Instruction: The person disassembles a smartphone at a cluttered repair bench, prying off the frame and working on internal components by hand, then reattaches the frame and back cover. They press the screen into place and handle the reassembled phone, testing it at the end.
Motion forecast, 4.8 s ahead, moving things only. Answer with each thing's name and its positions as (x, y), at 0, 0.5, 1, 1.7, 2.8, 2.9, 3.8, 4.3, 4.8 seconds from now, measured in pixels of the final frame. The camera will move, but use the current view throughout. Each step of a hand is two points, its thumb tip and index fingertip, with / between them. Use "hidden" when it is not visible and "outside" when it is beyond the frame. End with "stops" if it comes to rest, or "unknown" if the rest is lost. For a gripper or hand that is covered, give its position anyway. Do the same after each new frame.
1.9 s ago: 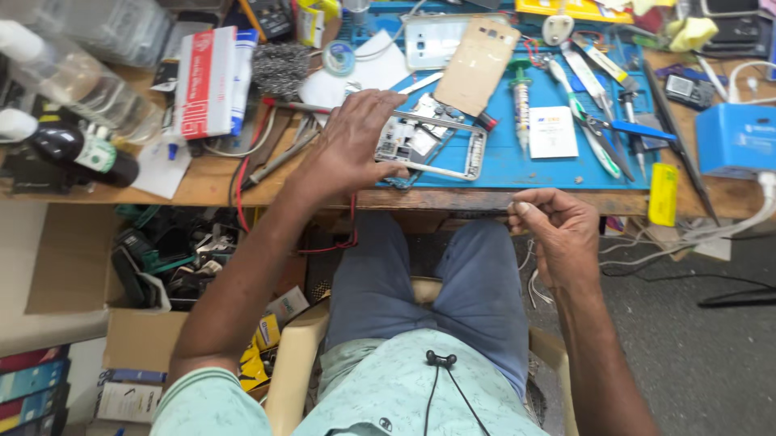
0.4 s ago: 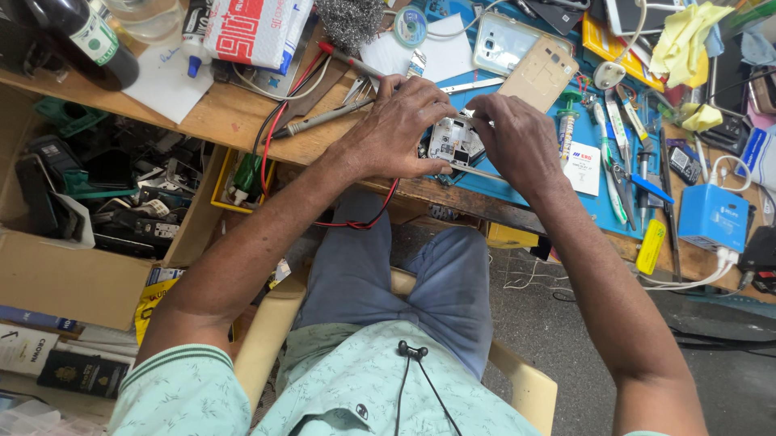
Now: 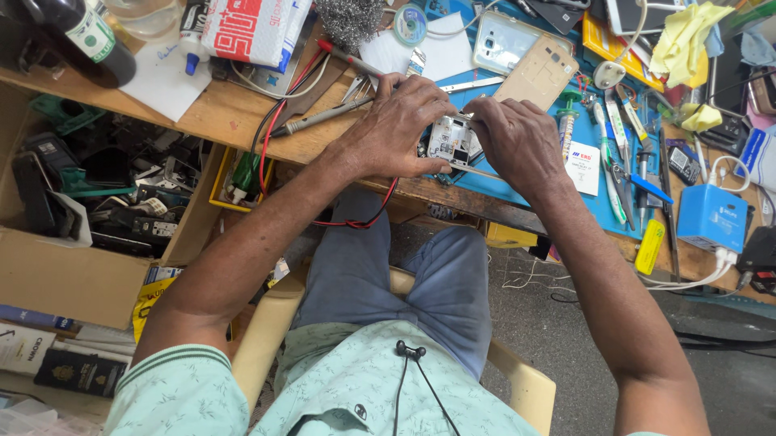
white phone mid-frame: (467, 147) (476, 156) (481, 159) (473, 171) (363, 162) (351, 174) (305, 277) (293, 278) (317, 284)
left hand: (445, 175)/(450, 112) (456, 183)/(459, 121) (458, 184)/(463, 124) (463, 200)/(467, 138) (316, 180)/(329, 106) (296, 192)/(313, 107) (318, 265)/(315, 260) (306, 260)/(300, 256) (274, 248)/(322, 229)
right hand: (471, 120)/(474, 110) (479, 131)/(479, 118) (490, 134)/(492, 113) (491, 149)/(488, 136) (386, 150)/(386, 132) (381, 160)/(380, 144) (329, 303)/(350, 256) (316, 299)/(336, 254) (342, 284)/(344, 267)

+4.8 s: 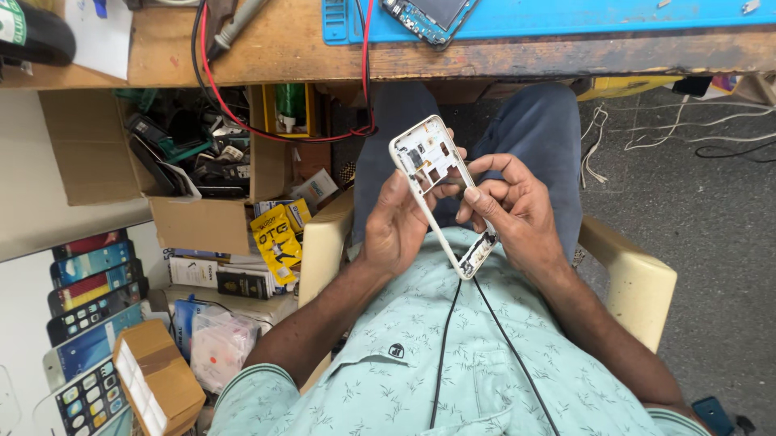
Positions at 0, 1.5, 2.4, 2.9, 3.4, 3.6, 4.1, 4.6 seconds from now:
white phone mid-frame: (445, 196) (481, 83) (505, 77) (509, 86) (505, 83) (502, 80) (441, 15) outside
left hand: (395, 172)/(437, 136) (414, 54)/(490, 3) (483, 54)/(498, 15) (485, 64)/(499, 22) (473, 59)/(493, 22) (467, 53)/(494, 22) outside outside
right hand: (471, 191)/(469, 171) (550, 38)/(558, 32) (528, 30)/(517, 4) (523, 38)/(531, 21) (524, 37)/(524, 15) (525, 35)/(520, 11) outside outside

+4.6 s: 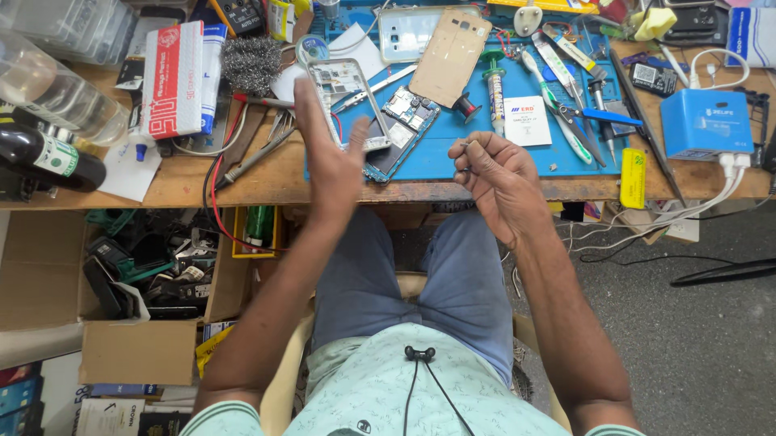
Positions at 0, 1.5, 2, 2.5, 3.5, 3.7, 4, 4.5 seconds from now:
blue-handled cutting pliers: (590, 117) (589, 125) (591, 131) (686, 105) (476, 259) (497, 241) (498, 238) (492, 231)
tiny silver phone side button: (466, 142) (439, 170) (451, 166) (455, 160) (465, 236) (461, 231) (460, 222) (455, 218)
left hand: (361, 119)/(309, 81) (432, 171)/(434, 170) (444, 166)/(446, 165) (447, 161)/(450, 167) (454, 235)/(461, 235) (453, 228)/(460, 228) (449, 219)/(458, 221) (445, 218)/(453, 219)
right hand: (476, 143)/(465, 146) (583, 151)/(588, 138) (597, 146)/(597, 138) (726, 95)/(694, 107) (475, 263)/(459, 251) (478, 256)/(490, 239) (491, 251)/(501, 209) (483, 244)/(490, 199)

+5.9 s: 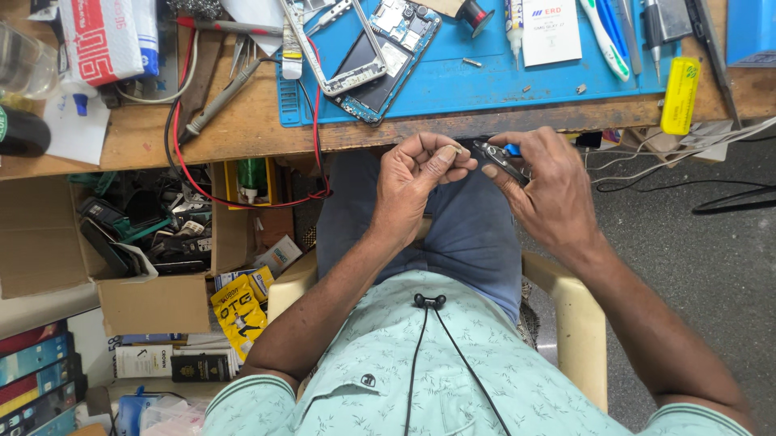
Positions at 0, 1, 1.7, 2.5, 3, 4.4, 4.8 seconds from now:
right hand: (483, 170)/(500, 139) (484, 171)/(501, 145) (487, 171)/(502, 148) (488, 172)/(505, 151) (497, 162)/(516, 159) (491, 166)/(515, 155) (483, 163)/(491, 157)

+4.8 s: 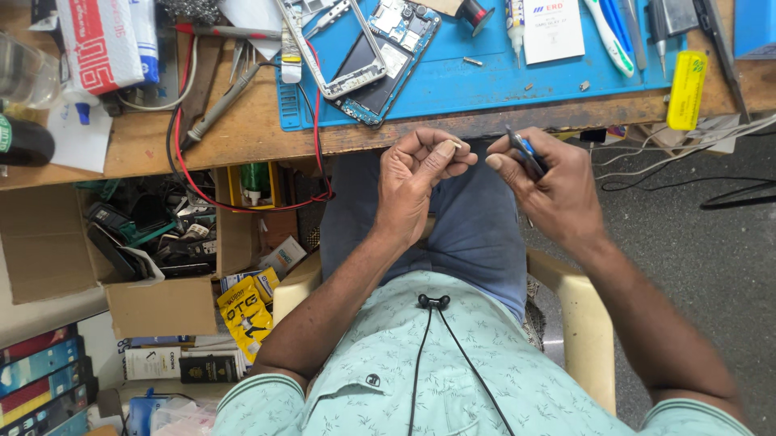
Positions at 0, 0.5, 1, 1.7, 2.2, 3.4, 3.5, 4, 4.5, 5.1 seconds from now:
white phone mid-frame: (331, 36) (331, 36) (331, 36) (331, 36) (331, 36) (334, 11) outside (453, 228) (461, 279) (458, 260)
blue-handled cutting pliers: (526, 154) (501, 151) (501, 144) (644, 0) outside outside outside hidden hidden hidden
tiny silver phone side button: (458, 144) (462, 143) (461, 143) (444, 136) (448, 131) (497, 79) (502, 77) (490, 219) (471, 260) (462, 235)
left hand: (446, 145)/(454, 145) (448, 143)/(455, 146) (449, 142)/(458, 146) (433, 132)/(442, 138) (435, 132)/(443, 135) outside outside (402, 207)/(416, 169) (434, 247)/(442, 232) (440, 273)/(445, 212)
right hand: (488, 160)/(496, 153) (463, 145)/(472, 141) (465, 149)/(467, 152) (611, 19)/(657, 5) (475, 140)/(473, 126) (513, 80)/(501, 83) (519, 79)/(508, 84) (499, 221)/(501, 214) (475, 260)/(477, 259) (468, 236)/(476, 237)

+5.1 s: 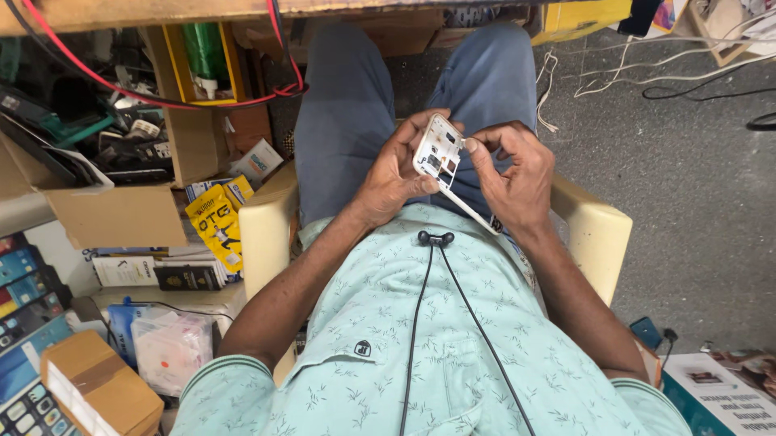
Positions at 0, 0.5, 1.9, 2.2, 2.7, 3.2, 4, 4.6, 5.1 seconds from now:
white phone mid-frame: (458, 174) (465, 178) (466, 180) (466, 182) (447, 169) (400, 147) (389, 161) stops
left hand: (435, 188)/(446, 112) (457, 200)/(457, 115) (458, 197)/(456, 120) (450, 190)/(454, 123) (432, 166)/(443, 110) (415, 133)/(410, 126) (389, 150)/(390, 119) (386, 154)/(387, 124) (389, 150)/(386, 126)
right hand: (469, 144)/(479, 145) (478, 150)/(483, 145) (477, 150)/(482, 144) (481, 155)/(481, 147) (476, 142)/(475, 134) (429, 138)/(438, 117) (401, 163)/(405, 139) (396, 169)/(403, 142) (404, 162)/(410, 138)

